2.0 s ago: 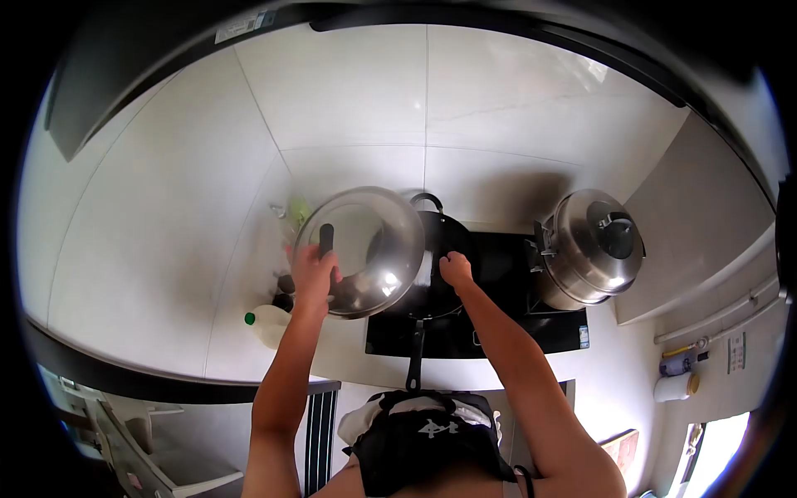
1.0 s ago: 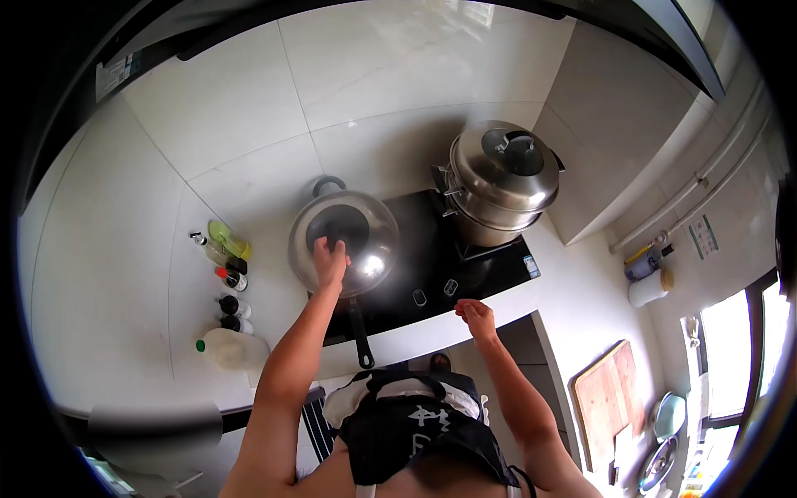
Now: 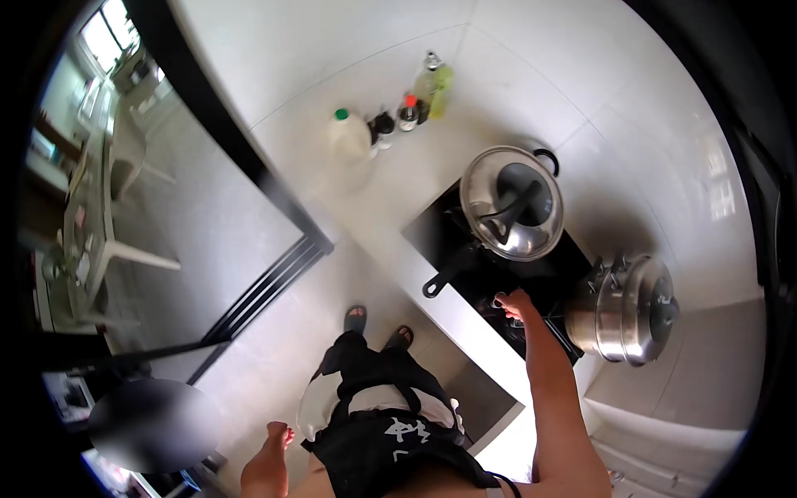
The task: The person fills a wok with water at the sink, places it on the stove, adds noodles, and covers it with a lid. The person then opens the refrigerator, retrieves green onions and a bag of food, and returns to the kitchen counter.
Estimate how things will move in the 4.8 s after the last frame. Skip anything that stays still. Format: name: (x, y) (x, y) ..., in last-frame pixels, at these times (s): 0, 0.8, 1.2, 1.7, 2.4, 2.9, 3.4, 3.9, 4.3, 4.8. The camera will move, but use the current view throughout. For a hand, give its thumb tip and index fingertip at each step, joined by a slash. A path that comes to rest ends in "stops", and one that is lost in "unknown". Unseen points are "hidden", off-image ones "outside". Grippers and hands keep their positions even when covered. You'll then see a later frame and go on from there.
black-framed sliding glass door: (118, 367) (118, 367) (118, 367) (118, 367) (118, 367) (118, 367) (118, 367) (118, 367) (118, 367) (96, 385)
left hand: (284, 425)/(287, 425) (329, 359)/(331, 358) (347, 353)/(349, 351) (334, 340)/(336, 337) (329, 341)/(330, 339) (326, 344)/(327, 342) (323, 348)/(324, 347) (289, 361)/(291, 364) (190, 384)/(177, 384) (114, 365)/(112, 366)
right hand: (496, 294)/(508, 305) (495, 302)/(501, 299) (499, 306)/(504, 297) (496, 305)/(499, 292) (498, 305)/(497, 291) (496, 306)/(496, 293) (494, 300)/(493, 291) (495, 305)/(491, 291) (490, 347)/(488, 338) (402, 392)/(404, 387)

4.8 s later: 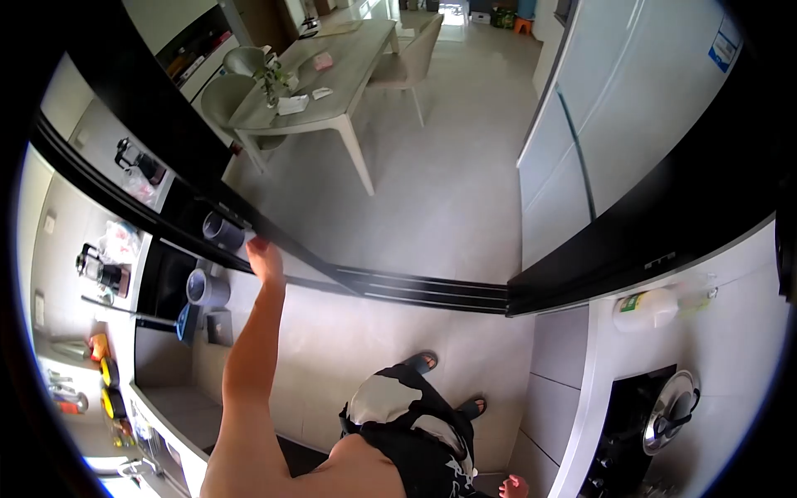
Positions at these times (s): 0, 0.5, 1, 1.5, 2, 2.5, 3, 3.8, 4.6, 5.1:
black-framed sliding glass door: (199, 218) (251, 221) (314, 291) (350, 294) (416, 324) (425, 329) (345, 243) (338, 234) hidden hidden
white refrigerator door: (585, 68) (585, 68) (585, 68) (585, 68) (585, 68) (585, 68) (585, 68) (585, 68) (585, 68) (623, 36)
left hand: (266, 245)/(261, 242) (276, 238)/(271, 232) (326, 241)/(314, 239) (390, 242)/(373, 239) (450, 263)/(438, 249) (493, 297)/(490, 280) (464, 239)/(462, 232) (440, 232)/(435, 226) (569, 105)/(563, 123) (568, 109)/(571, 130)
right hand: (510, 477)/(509, 473) (489, 476)/(491, 474) outside outside outside outside/(365, 495) (430, 495)/(427, 492) (537, 283)/(534, 279) (543, 163)/(542, 166) (543, 145)/(543, 149)

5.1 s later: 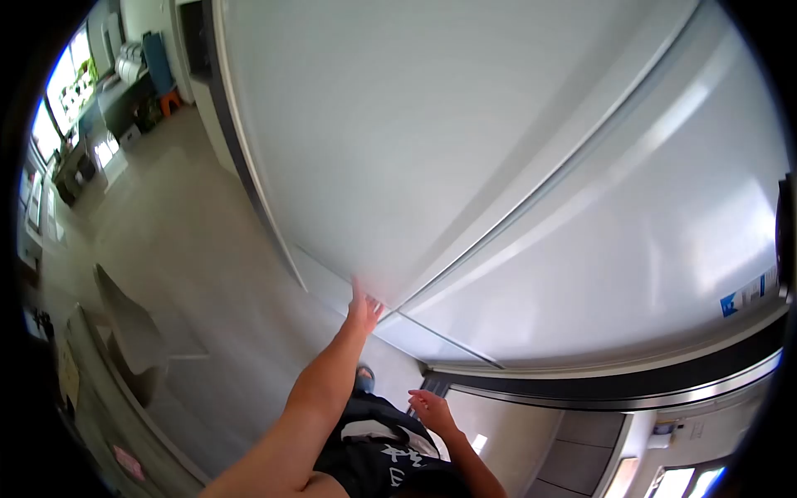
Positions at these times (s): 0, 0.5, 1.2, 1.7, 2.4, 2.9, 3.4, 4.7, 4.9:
white refrigerator door: (417, 137) (334, 78) (108, 101) (124, 50) stops
green onions in a clear plastic bag: hidden hidden (438, 50) (456, 56) (456, 73) (494, 92) (486, 77) (486, 73) (485, 67)
left hand: (353, 275)/(370, 279) (329, 306)/(343, 302) (187, 293)/(194, 288) (207, 320)/(204, 318) (402, 206)/(413, 190) (469, 90)/(459, 84) (461, 56)/(458, 61) (462, 54)/(463, 57) (451, 44)/(443, 51)
right hand: (413, 396)/(411, 391) (410, 359)/(408, 352) (364, 176)/(364, 167) (441, 59)/(444, 54) (438, 130)/(444, 124) (450, 141)/(479, 119) (446, 125)/(473, 108) (440, 84)/(463, 70) (446, 78)/(473, 78)

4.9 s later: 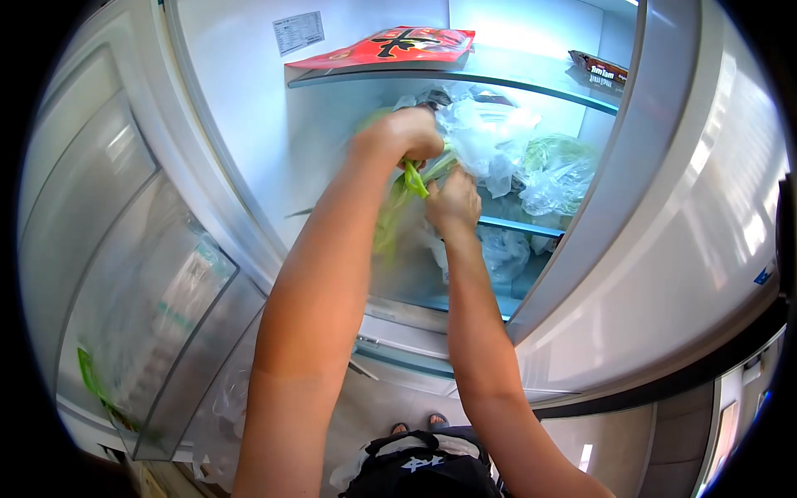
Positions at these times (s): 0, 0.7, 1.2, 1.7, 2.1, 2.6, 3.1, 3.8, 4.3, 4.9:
single green onion stalk: (421, 176) (416, 177) (408, 183) (337, 188) (377, 281) (459, 352) (495, 422) (503, 426) (500, 427) (492, 437)
green onions in a clear plastic bag: (463, 156) (452, 167) (452, 163) (441, 163) (417, 167) (417, 167) (438, 163) (464, 149) (474, 152) (474, 152)
cabbage in a plastic bag: (376, 123) (376, 123) (376, 123) (376, 123) (376, 123) (376, 123) (376, 123) (376, 123) (391, 137) (377, 119)
left hand: (422, 148)/(418, 156) (428, 167)/(426, 163) (411, 151)/(405, 152) (328, 216)/(321, 211) (378, 314)/(365, 292) (426, 222)/(406, 189) (436, 158)/(438, 153) (494, 136)/(500, 120) (396, 144)/(374, 117) (392, 129)/(360, 125)
right hand: (432, 175)/(457, 162) (455, 176)/(471, 164) (439, 159)/(451, 149) (452, 149)/(468, 143) (422, 245)/(423, 212) (436, 381)/(425, 353) (495, 444)/(487, 431) (505, 447)/(507, 453) (504, 446)/(499, 434) (496, 450)/(490, 435)

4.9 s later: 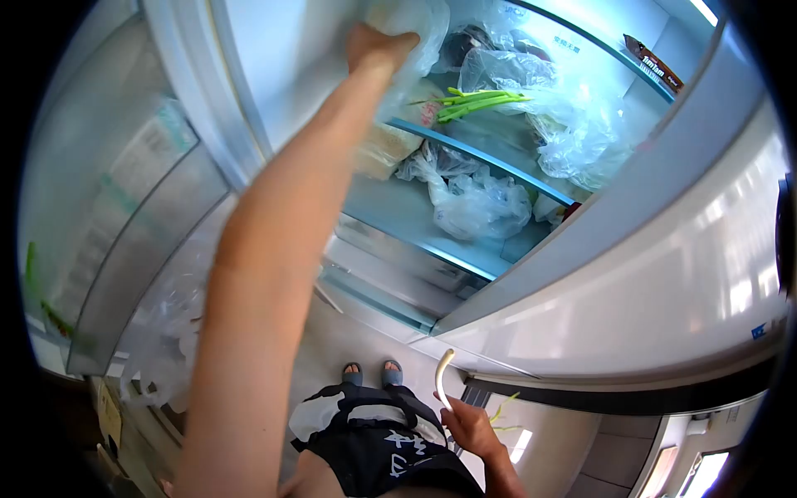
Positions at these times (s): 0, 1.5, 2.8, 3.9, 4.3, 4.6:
white refrigerator door: (106, 212) (165, 205) (396, 119) hidden hidden hidden
single green onion stalk: (445, 398) outside hidden hidden hidden (671, 484)
cabbage in a plastic bag: (405, 31) outside outside (642, 456) (665, 467) (661, 473)
left hand: (418, 42)/(384, 33) (131, 332)/(136, 312) (482, 346)/(479, 338) (620, 469)/(624, 455) (653, 479)/(658, 469) (665, 462)/(659, 465)
right hand: (445, 413)/(443, 395) outside outside (635, 470)/(641, 461) (663, 482)/(659, 478) (661, 490)/(659, 487)

